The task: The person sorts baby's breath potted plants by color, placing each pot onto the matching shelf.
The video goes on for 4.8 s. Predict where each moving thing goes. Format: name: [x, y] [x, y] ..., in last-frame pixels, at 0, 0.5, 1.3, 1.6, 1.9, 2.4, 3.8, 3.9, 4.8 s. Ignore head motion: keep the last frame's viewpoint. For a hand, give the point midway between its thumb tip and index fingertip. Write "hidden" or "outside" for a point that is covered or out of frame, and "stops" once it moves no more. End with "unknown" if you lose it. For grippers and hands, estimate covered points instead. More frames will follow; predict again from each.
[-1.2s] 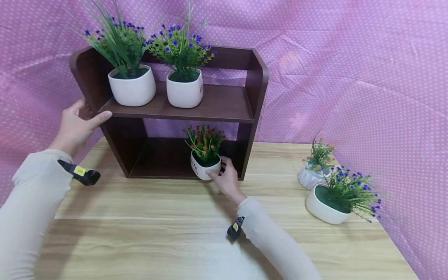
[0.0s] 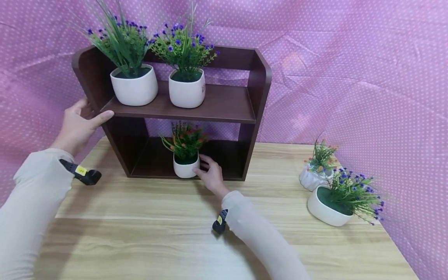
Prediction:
orange-flowered plant in smooth white lettered pot: [186, 156] [172, 154] [168, 153] [165, 151] [162, 149] stops
right hand: [193, 162] [181, 162] [171, 172] [169, 169] [167, 167] [164, 165] [194, 174] [198, 176] [244, 186]

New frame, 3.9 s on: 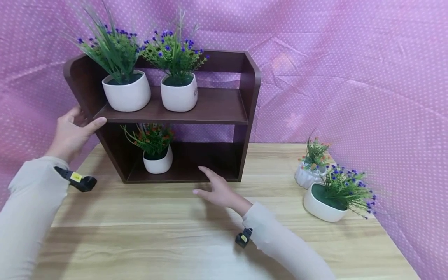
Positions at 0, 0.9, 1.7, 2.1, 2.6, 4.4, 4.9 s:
right hand: [193, 178] [240, 186] [284, 195] [306, 206] [327, 219] [331, 203] [330, 206]

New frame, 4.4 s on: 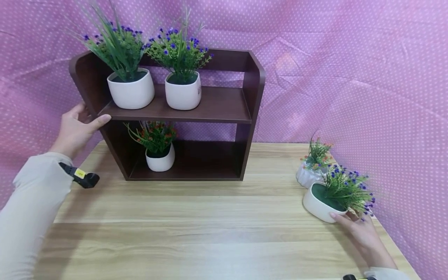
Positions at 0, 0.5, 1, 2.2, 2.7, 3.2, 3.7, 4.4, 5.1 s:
purple-flowered plant in oval white pot: [332, 198] [332, 201] [325, 195] [293, 173] [278, 163] [263, 149] [248, 130] [230, 104] [226, 94]
right hand: [333, 203] [332, 206] [329, 200] [295, 182] [282, 169] [267, 160] [253, 142] [234, 119] [228, 107]

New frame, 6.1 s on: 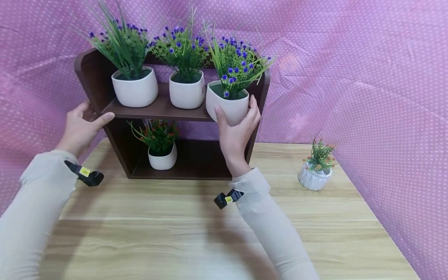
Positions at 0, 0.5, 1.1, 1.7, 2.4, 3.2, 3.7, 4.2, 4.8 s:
purple-flowered plant in oval white pot: [230, 88] [230, 88] [230, 88] [232, 84] [233, 80] stops
right hand: [231, 101] [230, 107] [229, 112] [222, 107] [220, 103] [222, 103] unknown

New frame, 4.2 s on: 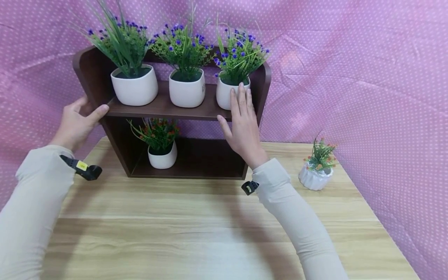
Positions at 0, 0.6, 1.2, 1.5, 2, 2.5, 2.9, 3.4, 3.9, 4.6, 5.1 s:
right hand: [224, 102] [233, 95] [288, 107] [307, 123] [327, 156] [338, 176] [330, 180] [321, 179] [320, 172] stops

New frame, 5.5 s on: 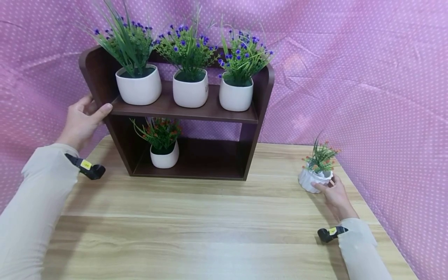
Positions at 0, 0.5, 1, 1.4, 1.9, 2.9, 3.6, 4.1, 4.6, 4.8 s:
small orange-flowered plant in ribbed white pot: [317, 170] [317, 170] [316, 170] [315, 172] [308, 172] [267, 186] [240, 185] [225, 180] [218, 170] [215, 166]
right hand: [317, 176] [315, 175] [314, 176] [314, 176] [307, 176] [268, 191] [242, 188] [226, 184] [219, 175] [217, 170]

